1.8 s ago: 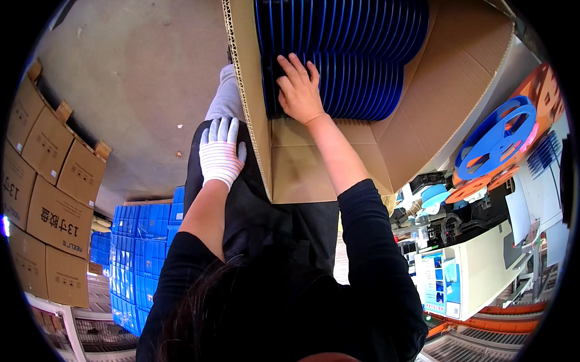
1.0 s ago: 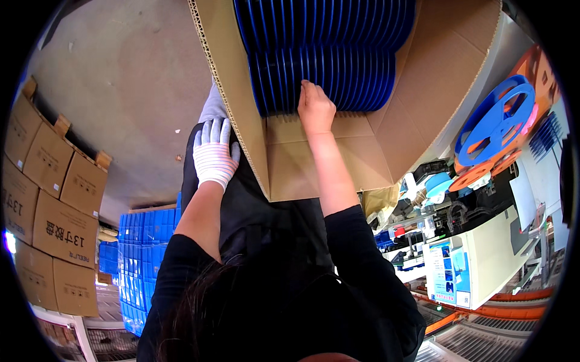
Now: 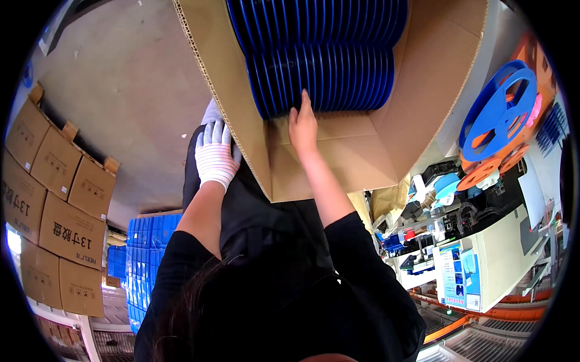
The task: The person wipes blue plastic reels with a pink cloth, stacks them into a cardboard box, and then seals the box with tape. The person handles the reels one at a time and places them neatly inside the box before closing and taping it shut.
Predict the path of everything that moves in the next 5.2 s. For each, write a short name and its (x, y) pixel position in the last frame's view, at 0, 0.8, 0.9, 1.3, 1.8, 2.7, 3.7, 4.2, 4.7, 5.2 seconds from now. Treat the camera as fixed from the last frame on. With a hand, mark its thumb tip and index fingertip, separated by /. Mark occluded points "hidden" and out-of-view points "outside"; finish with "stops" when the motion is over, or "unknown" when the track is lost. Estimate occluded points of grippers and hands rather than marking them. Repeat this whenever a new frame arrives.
blue plastic reel: (306, 77) (355, 133) (390, 154) (437, 157) (434, 139) (368, 157) (395, 132) (344, 90) (305, 83) (305, 83)
left hand: (236, 148)/(226, 122) (222, 158)/(211, 135) (252, 173)/(251, 147) (373, 84)/(381, 75) (351, 122)/(348, 121) (376, 248)/(376, 235) (288, 87)/(290, 74) (300, 112)/(302, 96) (314, 180)/(311, 161) (219, 150)/(199, 134)
right hand: (294, 107)/(305, 90) (367, 184)/(363, 181) (395, 212)/(390, 209) (409, 224)/(400, 219) (418, 204)/(412, 194) (401, 254)/(386, 197) (400, 210)/(413, 196) (366, 168)/(367, 151) (319, 156)/(334, 127) (323, 152)/(329, 134)

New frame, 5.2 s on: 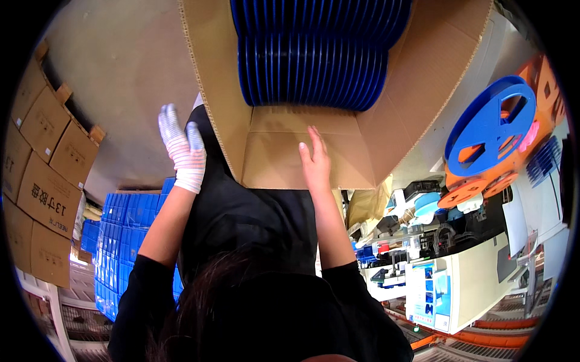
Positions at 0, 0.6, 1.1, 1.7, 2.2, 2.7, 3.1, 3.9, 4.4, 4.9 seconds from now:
cardboard box: (317, 77) (317, 77) (312, 57) (312, 42) (303, 48) (335, 55) (357, 42) outside outside outside
left hand: (197, 126)/(181, 106) (222, 125)/(214, 106) (193, 93)/(195, 68) unknown
right hand: (302, 143)/(311, 127) (300, 130)/(307, 117) (286, 148)/(304, 129) (263, 107)/(294, 85) unknown

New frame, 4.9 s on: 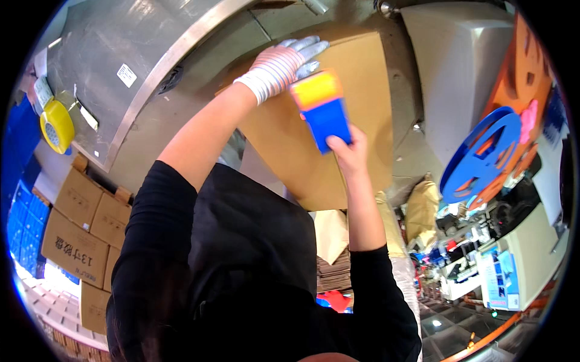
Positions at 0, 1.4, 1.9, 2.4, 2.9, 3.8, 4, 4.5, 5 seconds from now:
cardboard box: (322, 122) (318, 115) (326, 146) (330, 166) (319, 146) (330, 135) stops
blue plastic reel: (482, 157) (482, 157) (482, 157) (482, 157) (482, 157) (482, 157) (482, 157) (490, 202) (413, 284)
orange and blue tape dispenser: (324, 110) (315, 120) (310, 114) (345, 215) (323, 179) outside outside stops
left hand: (314, 65)/(324, 43) (281, 34)/(272, 21) (309, 72)/(328, 50) (344, 190)/(359, 186) (321, 184)/(325, 173) (295, 49)/(296, 26) (299, 54)/(299, 30) (237, 86)/(243, 61) (237, 183)/(232, 162)
right hand: (329, 140)/(328, 126) (315, 134)/(319, 129) (315, 133)/(318, 130) (341, 218)/(343, 214) (322, 184)/(322, 184) (257, 65)/(276, 42) (399, 131)/(447, 136) (464, 258)/(463, 241) (406, 310)/(397, 314)

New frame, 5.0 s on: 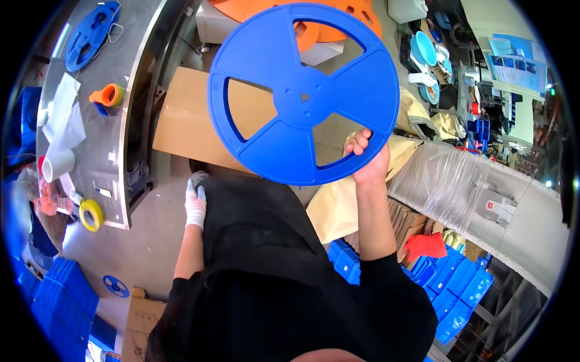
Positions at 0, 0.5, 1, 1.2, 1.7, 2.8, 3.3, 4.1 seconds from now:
blue plastic reel: (304, 95) (375, 129) (388, 134) (357, 143) (348, 214) (325, 218) (356, 220) (358, 208)
left hand: (200, 188)/(189, 179) (253, 177)/(242, 158) (318, 230)/(336, 215) (391, 256)/(401, 226) (343, 269)/(328, 273) (319, 262)/(312, 238) (357, 260)/(359, 244) (374, 252)/(366, 236)
right hand: (383, 128)/(368, 135) (434, 192)/(426, 196) (438, 212)/(429, 213) (399, 218)/(389, 205) (422, 256)/(393, 254) (355, 274)/(352, 253) (370, 268)/(372, 238) (386, 248)/(388, 226)

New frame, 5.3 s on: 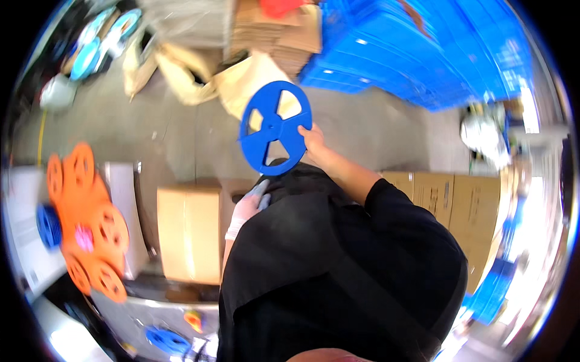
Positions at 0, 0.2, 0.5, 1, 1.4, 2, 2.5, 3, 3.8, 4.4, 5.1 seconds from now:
cardboard box: (190, 235) (190, 235) (190, 235) (190, 235) (190, 235) (190, 235) (190, 235) (190, 235) (195, 234) (203, 204) (233, 225)
blue plastic reel: (275, 128) (342, 114) (328, 109) (245, 67) (174, 56) (171, 62) hidden hidden hidden hidden hidden
left hand: (266, 195)/(264, 180) (242, 195)/(237, 183) (220, 191)/(212, 181) (205, 155)/(199, 149) (196, 84)/(190, 84) (178, 96)/(176, 95) (194, 171)/(191, 175) (281, 216)/(284, 216) (209, 290)/(216, 291) (200, 262)/(203, 259) (301, 248)/(292, 239)
right hand: (296, 124)/(296, 119) (344, 121)/(349, 117) (340, 117)/(341, 114) (271, 70)/(271, 68) (188, 58)/(191, 54) (179, 62)/(179, 54) (231, 97)/(230, 91) (217, 144)/(213, 143) (184, 193)/(187, 182) (181, 134)/(189, 135) (125, 193)/(131, 187)

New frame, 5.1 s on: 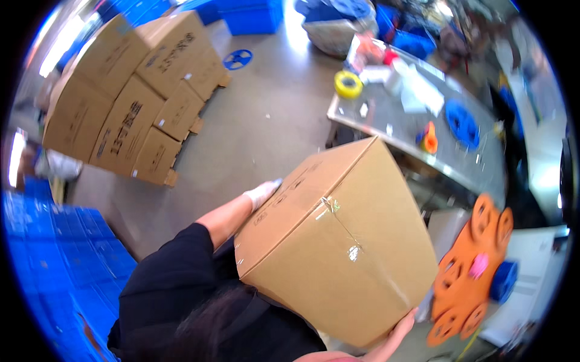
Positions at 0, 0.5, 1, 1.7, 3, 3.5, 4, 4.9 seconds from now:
cardboard box: (340, 240) (274, 194) (252, 90) outside (144, 12) (147, 24) (139, 27) (159, 5)
left hand: (283, 180)/(287, 191) (190, 187)/(202, 194) (183, 83)/(193, 91) outside (140, 34)/(140, 41) (141, 32)/(134, 43) (133, 33)/(126, 46) (117, 14)/(114, 20)
right hand: (416, 309)/(409, 306) (390, 221)/(388, 236) (376, 105)/(370, 118) outside outside/(173, 2) (184, 8)/(185, 14) (171, 9)/(170, 17) outside

